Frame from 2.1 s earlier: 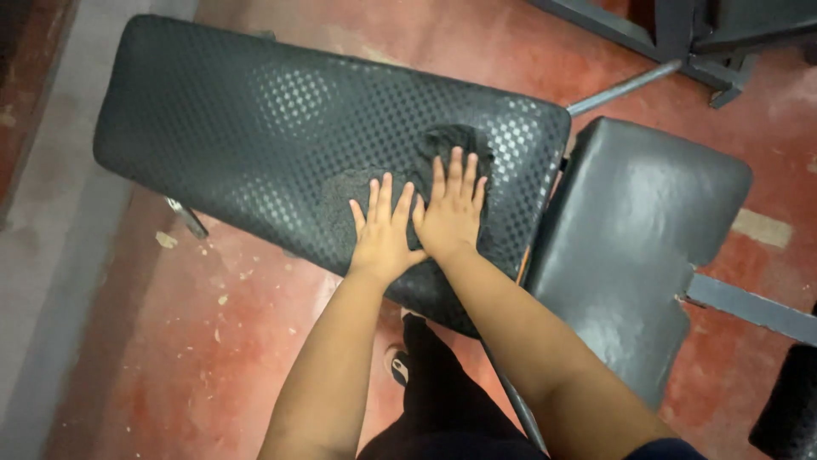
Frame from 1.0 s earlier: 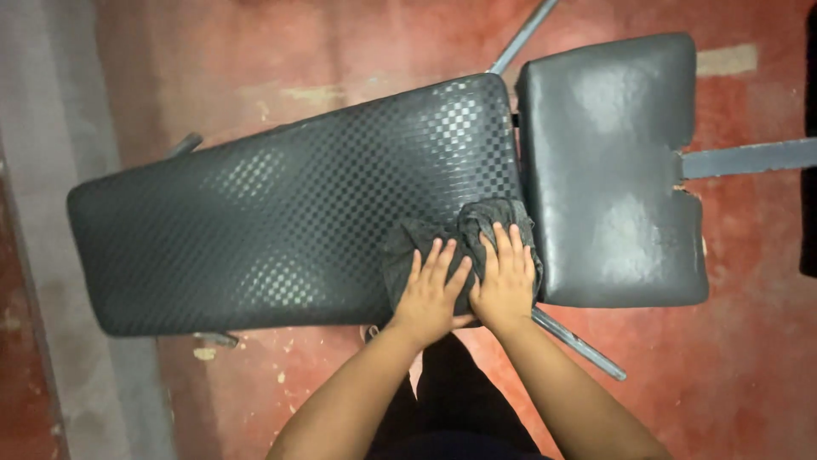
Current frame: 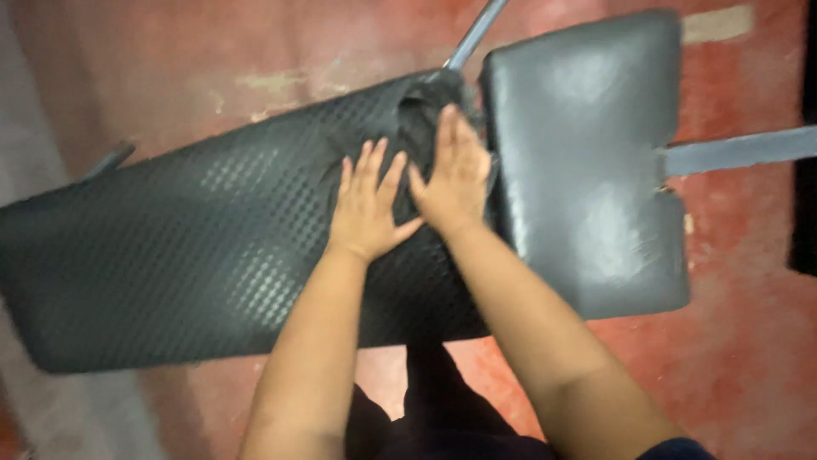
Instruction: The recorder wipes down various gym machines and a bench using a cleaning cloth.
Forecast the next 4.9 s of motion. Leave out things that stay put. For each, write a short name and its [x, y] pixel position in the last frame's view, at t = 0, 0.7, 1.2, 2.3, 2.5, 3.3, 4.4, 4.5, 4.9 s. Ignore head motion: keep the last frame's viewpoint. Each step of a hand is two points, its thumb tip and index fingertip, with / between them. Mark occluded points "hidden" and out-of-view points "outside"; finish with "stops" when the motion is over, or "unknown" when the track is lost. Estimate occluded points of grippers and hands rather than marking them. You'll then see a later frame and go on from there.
dark gray cleaning cloth: [408, 143] [352, 211] [259, 264] [405, 266] [345, 267] [170, 269] [193, 168] [178, 168] [41, 202]
left hand: [421, 221]/[401, 153] [366, 274]/[344, 215] [283, 315]/[244, 267] [413, 331]/[396, 264] [356, 336]/[337, 270] [202, 331]/[159, 271] [224, 230]/[180, 166] [211, 228]/[167, 163] [88, 264]/[30, 203]
right hand: [408, 170]/[443, 115] [359, 220]/[383, 178] [265, 274]/[276, 227] [406, 277]/[446, 240] [349, 280]/[382, 244] [168, 282]/[182, 239] [197, 166]/[213, 125] [186, 164]/[204, 126] [40, 204]/[59, 164]

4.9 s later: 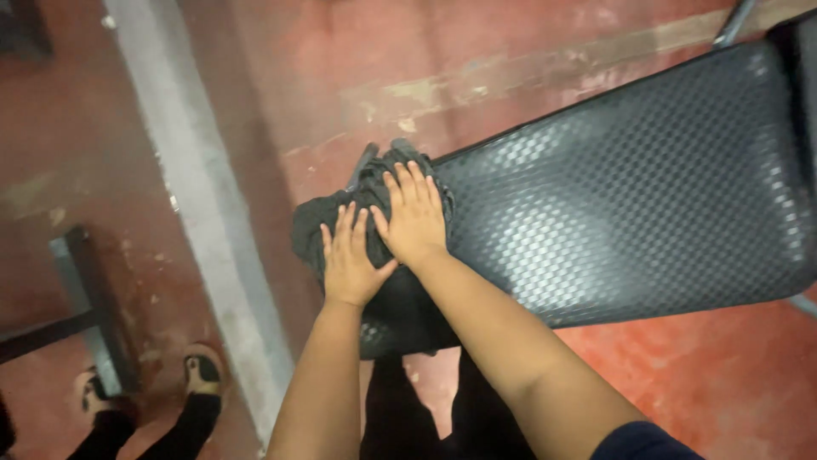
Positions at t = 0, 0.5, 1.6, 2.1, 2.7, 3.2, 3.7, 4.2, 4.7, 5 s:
dark gray cleaning cloth: [370, 207] [350, 295] [418, 421] outside outside outside outside outside outside outside
left hand: [397, 263]/[364, 209] [366, 344]/[323, 302] [414, 456]/[420, 429] outside outside outside outside outside outside outside
right hand: [374, 208]/[389, 171] [332, 308]/[340, 262] [423, 430]/[441, 417] outside outside outside outside outside outside outside

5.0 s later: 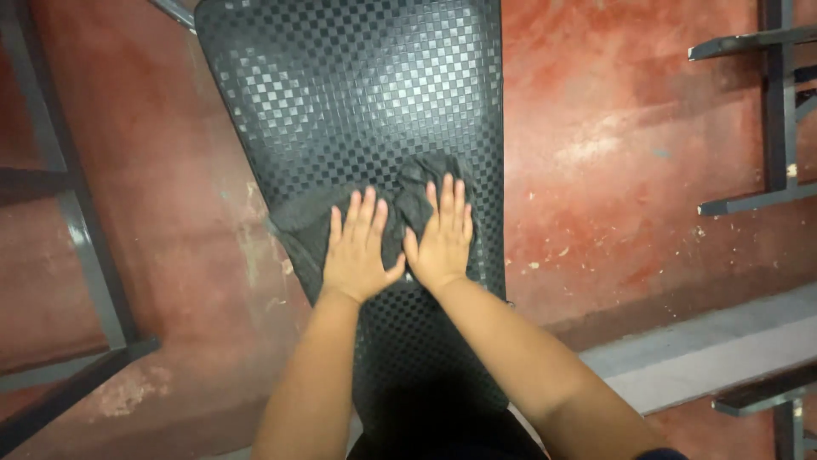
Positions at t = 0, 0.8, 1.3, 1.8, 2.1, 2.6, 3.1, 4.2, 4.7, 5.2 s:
dark gray cleaning cloth: [389, 220] [351, 46] outside outside outside [373, 262] [429, 223] [324, 113] [386, 15] [435, 71]
left hand: [401, 257]/[382, 201] [366, 95]/[334, 14] [349, 25]/outside [349, 10]/outside [353, 21]/outside [388, 297]/[364, 255] [446, 260]/[439, 205] [348, 167]/[314, 102] [406, 60]/outside [459, 87]/[444, 21]
right hand: [407, 231]/[435, 183] [370, 65]/outside outside outside outside [392, 289]/[399, 242] [449, 243]/[465, 193] [345, 144]/[347, 90] [405, 37]/outside [466, 85]/[500, 55]

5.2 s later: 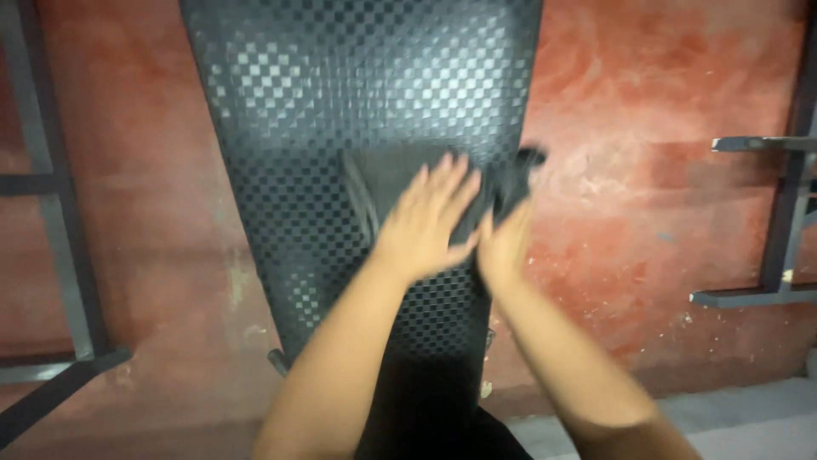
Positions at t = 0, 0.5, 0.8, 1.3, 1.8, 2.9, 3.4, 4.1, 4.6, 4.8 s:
dark gray cleaning cloth: [453, 198] [274, 117] [303, 274] [433, 166] [423, 256] [407, 379] [441, 375] [446, 430] [287, 433] [309, 410]
left hand: [476, 235]/[471, 172] [308, 134]/[234, 81] [328, 305]/[265, 275] [451, 216]/[433, 152] [437, 295]/[430, 238] [405, 444]/[450, 407] [475, 428]/[483, 372] outside/[411, 438] [303, 451]/[290, 425] [289, 422]/[325, 397]

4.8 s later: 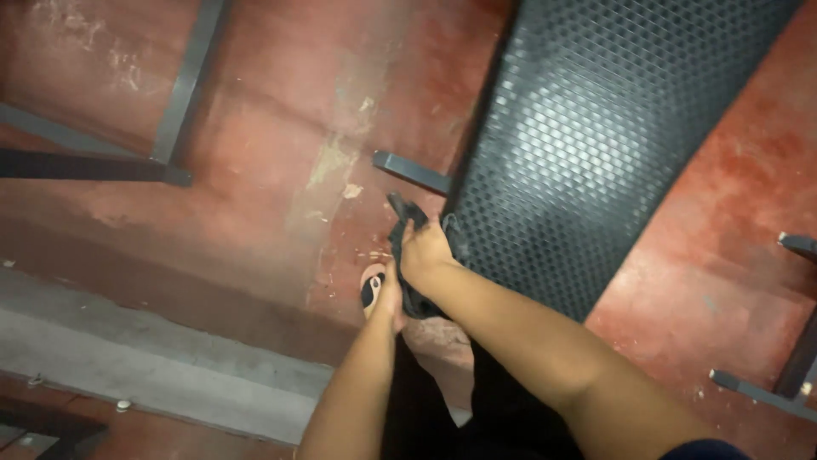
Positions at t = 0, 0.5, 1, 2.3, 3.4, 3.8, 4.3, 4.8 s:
dark gray cleaning cloth: [415, 256] [394, 223] [532, 228] [666, 303] outside hidden hidden hidden
left hand: [391, 258]/[420, 260] [363, 223]/[390, 213] [519, 284]/[505, 219] [622, 344]/[680, 310] outside unknown
right hand: [405, 253]/[407, 216] [386, 222]/[380, 194] [557, 255]/[602, 208] [660, 348]/[725, 326] outside unknown

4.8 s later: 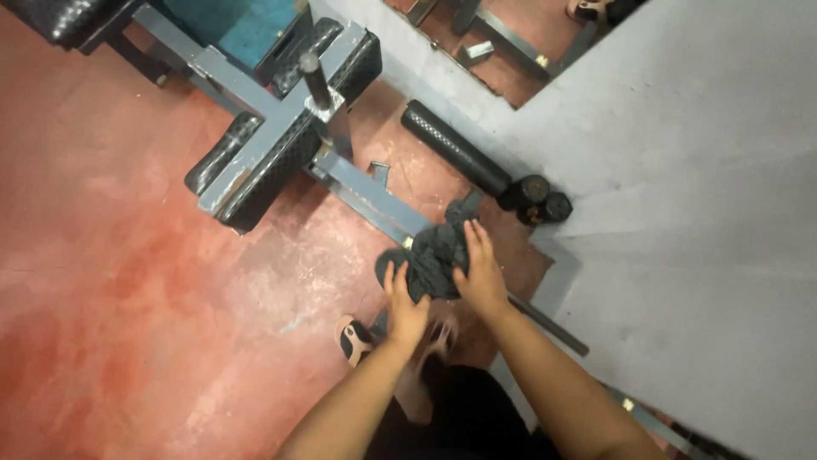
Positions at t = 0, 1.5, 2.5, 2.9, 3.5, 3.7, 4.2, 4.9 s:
dark gray cleaning cloth: [434, 256] [330, 166] [331, 176] [335, 176] [439, 245] [484, 274] [509, 307] [588, 342]
left hand: [426, 295]/[404, 261] [340, 158]/[319, 154] [343, 177]/[327, 156] [346, 165]/[322, 148] [439, 264]/[422, 254] [484, 285]/[458, 276] [511, 319]/[505, 304] [585, 360]/[573, 342]
right hand: [455, 266]/[471, 220] [351, 198]/[360, 147] [355, 204]/[351, 156] [348, 206]/[345, 154] [465, 265]/[434, 233] [490, 279]/[473, 240] [503, 304]/[510, 274] [585, 345]/[587, 315]

